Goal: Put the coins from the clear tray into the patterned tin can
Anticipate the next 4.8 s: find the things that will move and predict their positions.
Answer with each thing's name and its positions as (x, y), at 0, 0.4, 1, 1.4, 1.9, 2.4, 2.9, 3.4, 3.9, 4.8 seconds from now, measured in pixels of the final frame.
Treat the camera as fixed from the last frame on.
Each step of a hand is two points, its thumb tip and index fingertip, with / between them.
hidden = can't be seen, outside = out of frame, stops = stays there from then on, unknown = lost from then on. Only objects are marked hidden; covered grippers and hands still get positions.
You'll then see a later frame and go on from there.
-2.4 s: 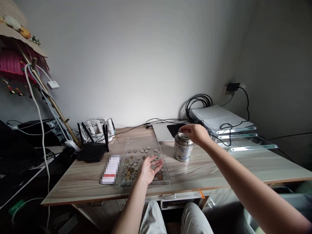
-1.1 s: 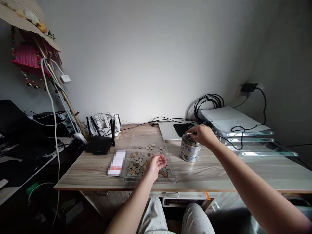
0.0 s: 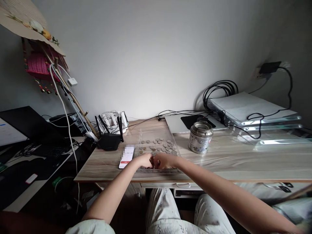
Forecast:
handful of coins: (152, 161) (153, 164) (163, 155) (164, 154) (169, 158) (169, 159) (171, 161) (172, 162) hidden hidden
silver coin: hidden hidden hidden (168, 149) (201, 128) hidden hidden hidden hidden hidden
silver coin: hidden hidden hidden hidden hidden (170, 151) (203, 128) hidden hidden hidden
silver coin: hidden hidden hidden hidden hidden hidden hidden (173, 152) (198, 125) hidden
silver coin: hidden hidden hidden hidden hidden hidden hidden hidden (170, 154) (174, 144)
left hand: (152, 168)/(154, 166) (153, 169)/(156, 170) (163, 149)/(166, 151) (164, 149)/(168, 149) (170, 151)/(173, 152) (170, 149)/(173, 153) (174, 151)/(178, 155) (176, 153)/(178, 158) (170, 148)/(177, 153) (165, 146)/(174, 149)
right hand: (161, 168)/(157, 170) (176, 167)/(172, 169) (169, 159)/(169, 159) (169, 146)/(171, 149) (204, 126)/(203, 126) (173, 150)/(171, 151) (205, 126)/(202, 127) (178, 148)/(175, 147) (198, 126)/(195, 126) (178, 142)/(175, 143)

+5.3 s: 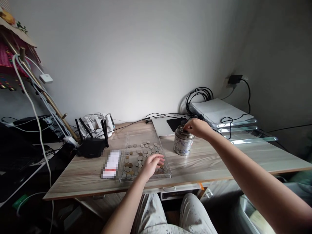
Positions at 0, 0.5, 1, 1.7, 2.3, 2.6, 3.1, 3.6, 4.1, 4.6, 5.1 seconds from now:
handful of coins: hidden hidden (146, 157) (148, 165) (150, 168) (144, 167) (151, 160) (155, 160) stops
silver coin: hidden hidden hidden hidden hidden hidden (163, 137) (181, 128) hidden hidden hidden
silver coin: hidden hidden hidden hidden hidden hidden hidden hidden (163, 141) (183, 128) hidden
right hand: (186, 129)/(184, 130) (152, 155)/(149, 152) (154, 163)/(149, 160) unknown

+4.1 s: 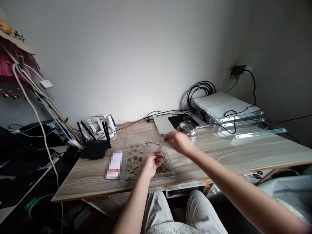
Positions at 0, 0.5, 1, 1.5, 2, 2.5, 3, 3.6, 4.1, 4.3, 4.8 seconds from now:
silver coin: (164, 139) (185, 124) hidden hidden hidden hidden hidden hidden hidden hidden hidden
silver coin: hidden hidden (160, 152) (187, 125) hidden hidden hidden hidden hidden hidden hidden
silver coin: hidden hidden hidden hidden (155, 159) (182, 125) hidden hidden hidden hidden hidden
silver coin: hidden hidden hidden hidden hidden hidden (154, 160) (184, 126) hidden hidden hidden
left hand: (158, 156)/(161, 152) (161, 157)/(161, 151) (158, 153)/(160, 152) (157, 153)/(160, 153) (150, 150)/(157, 150) (150, 150)/(157, 150) (149, 149)/(157, 149) (155, 152)/(160, 151) (145, 155)/(142, 153) (140, 156)/(137, 156) (146, 171)/(147, 164)
right hand: (168, 139)/(167, 140) (184, 125)/(183, 124) (164, 150)/(163, 151) (187, 125)/(187, 125) (160, 164)/(158, 163) (185, 124)/(182, 123) (178, 133)/(174, 131) (187, 124)/(185, 126) (158, 153)/(159, 151) (157, 158)/(159, 153) (162, 172)/(161, 168)

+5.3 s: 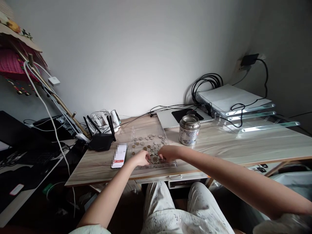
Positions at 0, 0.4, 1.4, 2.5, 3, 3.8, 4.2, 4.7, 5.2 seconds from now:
handful of coins: (148, 157) (148, 158) (139, 151) (156, 149) (157, 149) (157, 150) stops
silver coin: hidden hidden hidden (167, 125) (186, 118) hidden hidden hidden hidden
silver coin: hidden hidden hidden hidden hidden hidden (159, 143) (185, 119) hidden
left hand: (148, 165)/(151, 161) (149, 166)/(151, 163) (140, 147)/(140, 146) (156, 148)/(157, 144) (159, 145)/(159, 145) (160, 147)/(159, 145) (158, 145)/(157, 146) (159, 150)/(159, 144) (159, 144)/(160, 147)

